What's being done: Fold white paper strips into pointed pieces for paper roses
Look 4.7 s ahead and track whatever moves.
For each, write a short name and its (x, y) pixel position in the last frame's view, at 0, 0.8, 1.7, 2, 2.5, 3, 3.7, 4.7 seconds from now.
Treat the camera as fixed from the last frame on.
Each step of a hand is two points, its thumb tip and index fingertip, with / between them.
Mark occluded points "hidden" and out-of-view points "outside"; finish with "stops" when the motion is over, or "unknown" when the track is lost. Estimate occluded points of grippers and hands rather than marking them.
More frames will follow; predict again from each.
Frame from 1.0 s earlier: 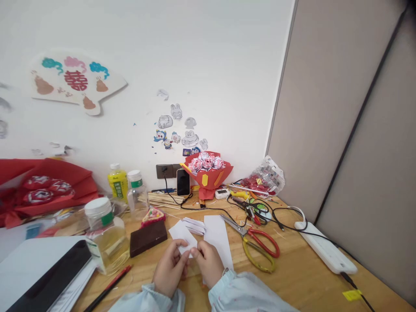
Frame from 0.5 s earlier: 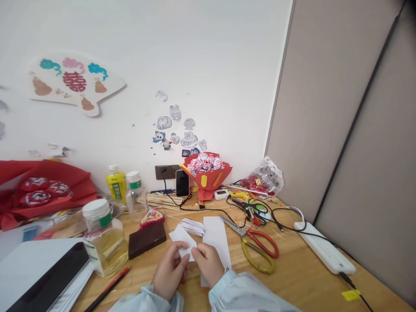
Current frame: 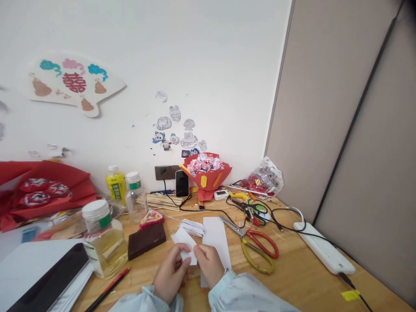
white folded paper strip: (186, 244) (181, 250) (189, 248) (185, 241) (187, 238) (191, 240) stops
left hand: (192, 256)/(188, 252) (178, 243)/(169, 228) (184, 250)/(181, 254) (180, 246)/(177, 250) (185, 248)/(182, 253) (193, 255)/(189, 252) (192, 253)/(187, 248) (194, 257)/(190, 250)
right hand: (195, 246)/(199, 262) (194, 260)/(201, 266) (203, 236)/(205, 250) (192, 250)/(191, 253) (191, 257)/(187, 256) (193, 252)/(194, 245) (192, 251)/(198, 236) (194, 253)/(196, 239)

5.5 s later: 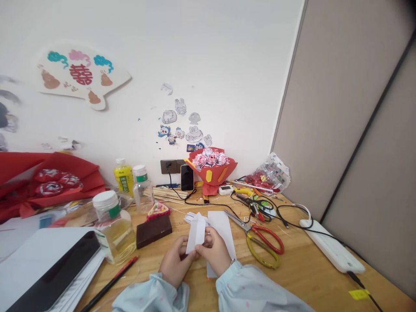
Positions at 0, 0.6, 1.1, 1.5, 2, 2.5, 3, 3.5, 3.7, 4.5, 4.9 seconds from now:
white folded paper strip: (196, 233) (198, 233) (194, 235) (192, 235) (189, 233) (189, 234) (186, 235) (186, 235) (187, 234) (190, 243) (191, 242)
left hand: (200, 248)/(196, 243) (193, 254)/(201, 255) (197, 249)/(195, 249) (198, 249)/(194, 247) (195, 247)/(192, 246) (195, 247)/(194, 243) (196, 245)/(190, 243) (194, 244)/(190, 242) (195, 245)/(191, 244) (186, 235)/(181, 228) (186, 236)/(184, 234)
right hand: (195, 248)/(199, 232) (199, 247)/(199, 234) (195, 250)/(196, 237) (194, 250)/(196, 238) (192, 249)/(195, 241) (192, 254)/(191, 243) (194, 255)/(192, 237) (190, 254)/(191, 235) (190, 253)/(191, 235) (199, 249)/(198, 242) (202, 237)/(201, 235)

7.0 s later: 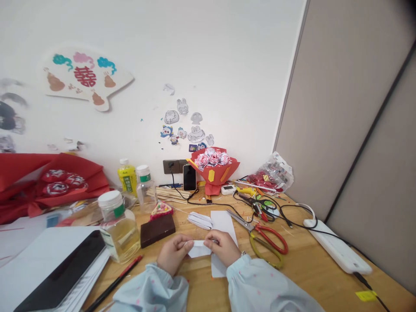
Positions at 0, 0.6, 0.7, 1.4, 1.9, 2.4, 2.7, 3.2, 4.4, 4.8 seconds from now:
left hand: (197, 241)/(193, 243) (198, 240)/(193, 245) (199, 241)/(192, 246) (196, 241)/(193, 246) (198, 243)/(194, 248) (196, 240)/(192, 248) (197, 242)/(193, 248) (198, 244)/(192, 251) (198, 248)/(199, 255) (200, 252)/(201, 261)
right hand: (205, 240)/(205, 245) (205, 236)/(207, 244) (205, 236)/(206, 246) (209, 238)/(208, 242) (210, 234)/(211, 242) (212, 231)/(212, 238) (211, 231)/(212, 239) (208, 239)/(210, 237) (207, 241)/(203, 242) (210, 236)/(209, 231)

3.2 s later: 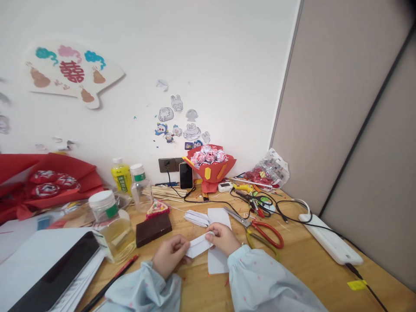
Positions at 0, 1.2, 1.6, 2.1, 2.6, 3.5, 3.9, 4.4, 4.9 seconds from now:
white folded paper strip: (199, 245) (197, 251) (199, 251) (198, 251) (199, 257) (196, 236) (196, 237) (198, 242) (196, 247)
left hand: (193, 242)/(188, 250) (194, 246)/(195, 253) (196, 251)/(197, 259) (200, 247)/(197, 252) (193, 236)/(192, 242) (190, 237)/(189, 232) (188, 237)/(189, 233) (192, 239)/(191, 240) (197, 242)/(195, 246)
right hand: (204, 237)/(206, 235) (203, 239)/(200, 240) (207, 234)/(205, 229) (207, 228)/(201, 233) (198, 241)/(197, 251) (204, 233)/(203, 229) (205, 232)/(202, 231) (203, 238)/(200, 237) (199, 241)/(198, 245)

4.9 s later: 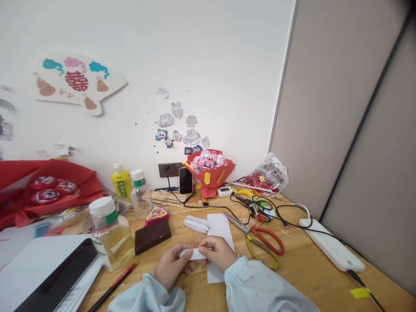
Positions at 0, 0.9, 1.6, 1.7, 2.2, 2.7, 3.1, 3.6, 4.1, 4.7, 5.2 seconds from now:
white folded paper strip: (196, 254) (197, 255) (197, 254) (196, 254) (194, 254) (193, 251) (192, 253) (191, 253) (187, 253) (186, 254) (186, 257)
left hand: (196, 249)/(194, 253) (196, 249)/(195, 254) (193, 248)/(194, 240) (194, 248)/(194, 242) (193, 250)/(191, 249) (190, 245)/(187, 250) (187, 242)/(185, 255) (186, 242)/(187, 257) (188, 244)/(180, 274) (187, 245)/(184, 275) (185, 245)/(187, 272)
right hand: (198, 248)/(197, 251) (200, 250)/(197, 250) (203, 248)/(199, 248) (201, 250)/(198, 249) (201, 253)/(194, 250) (198, 256)/(192, 252) (195, 253)/(193, 255) (197, 253)/(197, 257) (194, 255)/(196, 263) (194, 256)/(199, 268) (196, 249)/(198, 267)

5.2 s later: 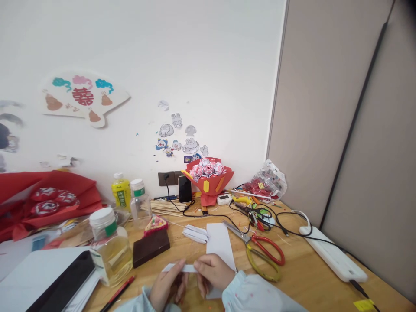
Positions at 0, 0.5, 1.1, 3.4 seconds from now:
white folded paper strip: (185, 269) (185, 267) (182, 270) (194, 222)
right hand: (195, 260)/(197, 280) (193, 267)/(197, 278) (190, 269)/(195, 285) (196, 234)/(192, 226)

